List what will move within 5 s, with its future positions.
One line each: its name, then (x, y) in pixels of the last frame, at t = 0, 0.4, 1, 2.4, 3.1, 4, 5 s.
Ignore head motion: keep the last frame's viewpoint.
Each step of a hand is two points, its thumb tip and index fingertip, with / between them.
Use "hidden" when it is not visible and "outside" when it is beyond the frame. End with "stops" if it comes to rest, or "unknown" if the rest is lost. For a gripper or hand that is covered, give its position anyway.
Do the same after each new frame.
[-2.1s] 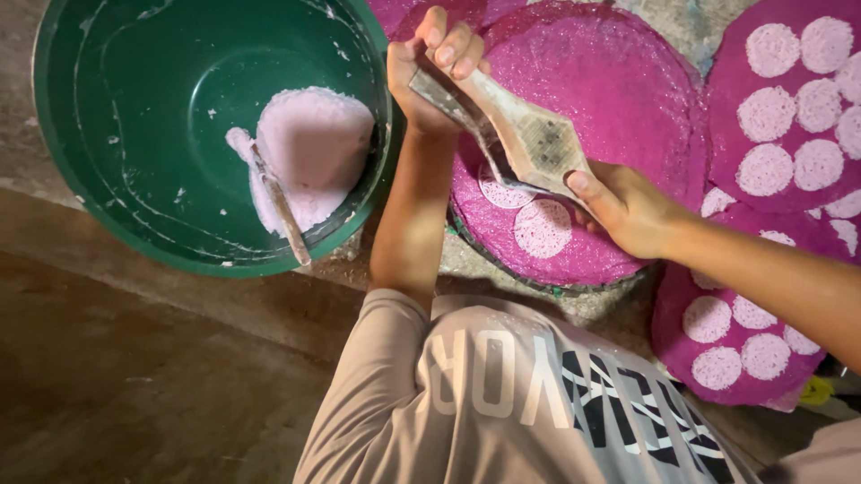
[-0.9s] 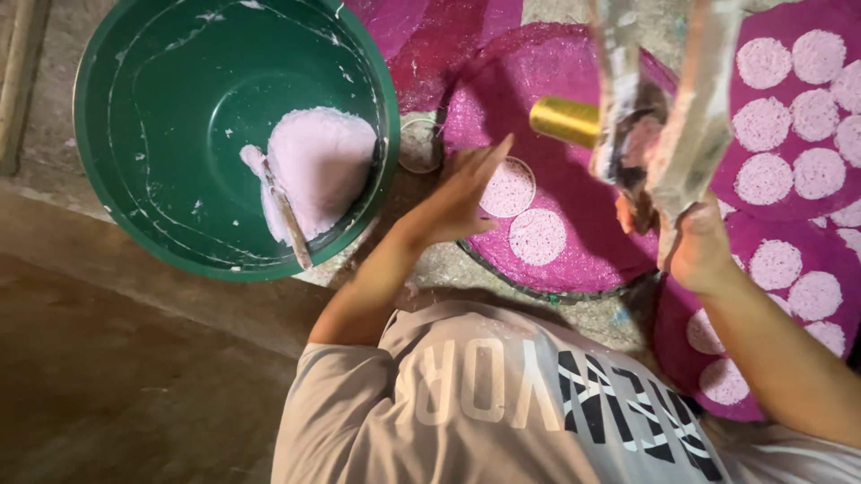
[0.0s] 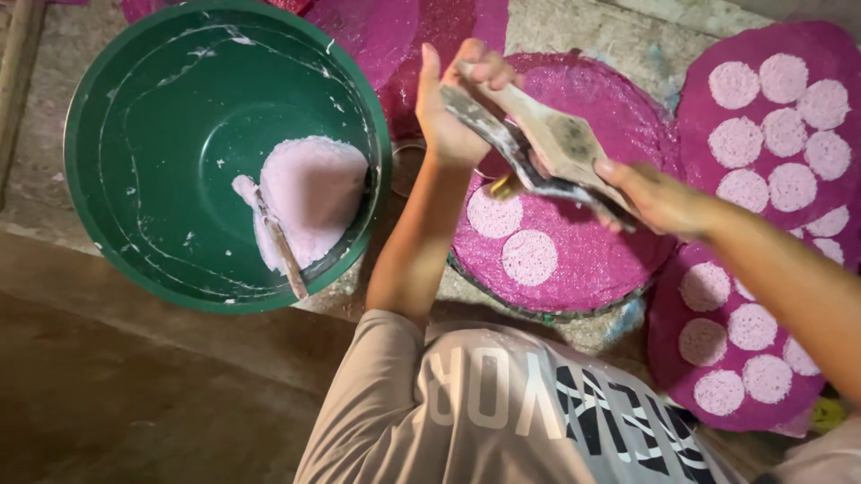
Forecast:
wooden hand press with brass nozzle: (554, 151) (520, 137) (503, 123) (643, 92) (583, 337) (153, 328) (152, 220)
white ring mold: (497, 161) (495, 154) (495, 154) (494, 139) (571, 81) stops
dough-covered knife with wooden handle: (274, 235) (274, 235) (274, 235) (274, 235) (274, 235) (274, 235) (237, 201)
left hand: (421, 50)/(471, 65) (406, 58)/(429, 78) (407, 42)/(419, 61) (502, 163)/(463, 100) (583, 406)/(656, 345) (149, 365)/(194, 330) (164, 232)/(100, 164)
right hand: (603, 163)/(598, 214) (561, 148)/(571, 186) (544, 140)/(545, 148) (667, 153)/(620, 165) (639, 390)/(672, 346) (324, 271)/(304, 276) (224, 257)/(200, 234)

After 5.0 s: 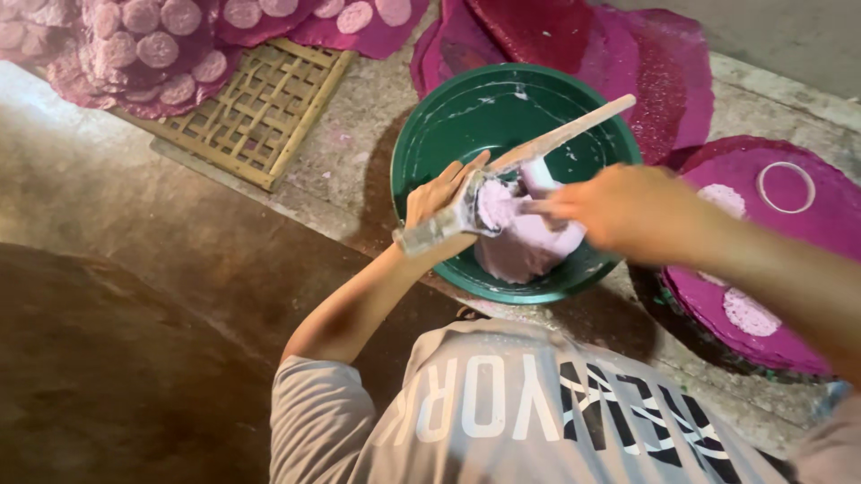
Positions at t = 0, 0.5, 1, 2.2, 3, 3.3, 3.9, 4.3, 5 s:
wooden hand press with brass nozzle: (487, 202) (432, 178) (453, 163) (415, 161) (708, 314) (842, 391) outside outside outside
dough-covered knife with wooden handle: (535, 206) (516, 179) (504, 196) (513, 187) (514, 216) stops
round tray with magenta mat: (774, 255) (774, 255) (774, 255) (774, 255) (774, 255) (774, 255) (795, 251) (736, 237) (772, 248)
left hand: (486, 213)/(481, 155) (461, 172)/(453, 142) (463, 173)/(432, 129) (423, 175)/(410, 125) (690, 342)/(715, 315) (803, 411)/(822, 387) (746, 186)/(747, 163) (622, 207)/(615, 199) (664, 268)/(670, 246)
right hand: (574, 226)/(541, 212) (574, 221)/(549, 177) (534, 229)/(522, 201) (581, 228)/(563, 199) (860, 386)/outside outside outside/(845, 380) outside/(841, 354) (833, 379)/(805, 333)

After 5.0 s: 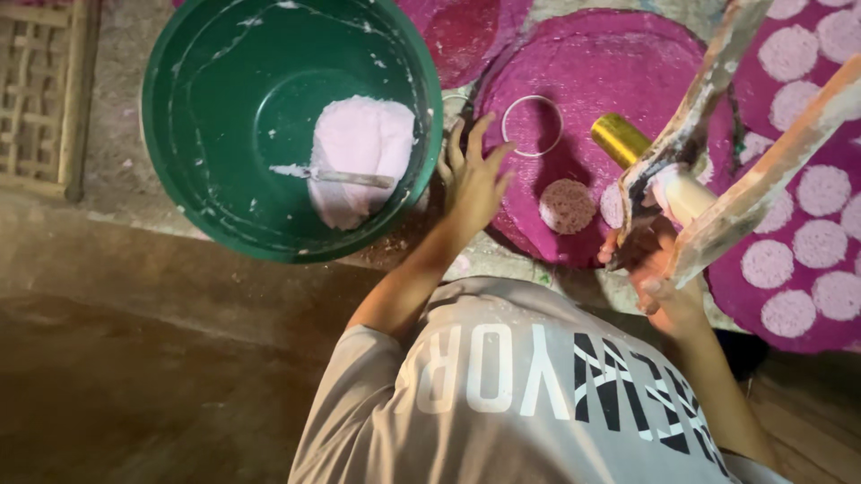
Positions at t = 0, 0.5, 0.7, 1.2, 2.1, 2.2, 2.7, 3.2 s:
wooden hand press with brass nozzle: (677, 192) (669, 198) (583, 205) (564, 141) (546, 138) (554, 146) (562, 125) (660, 119)
white ring mold: (531, 125) (533, 156) (524, 159) (524, 159) (524, 159) (524, 159) (524, 159) (522, 166)
left hand: (510, 176)/(509, 151) (535, 176)/(535, 139) (485, 83)/(562, 62) (444, 69)/(457, 64) (441, 53)/(459, 55) (451, 61)/(469, 61) (450, 45)/(469, 43) (518, 190)/(528, 101)
right hand: (643, 285)/(630, 230) (665, 266)/(631, 224) (663, 226)/(600, 242) (613, 157)/(609, 214) (591, 160)/(592, 209) (599, 159)/(602, 217) (595, 143)/(599, 185) (699, 193)/(643, 173)

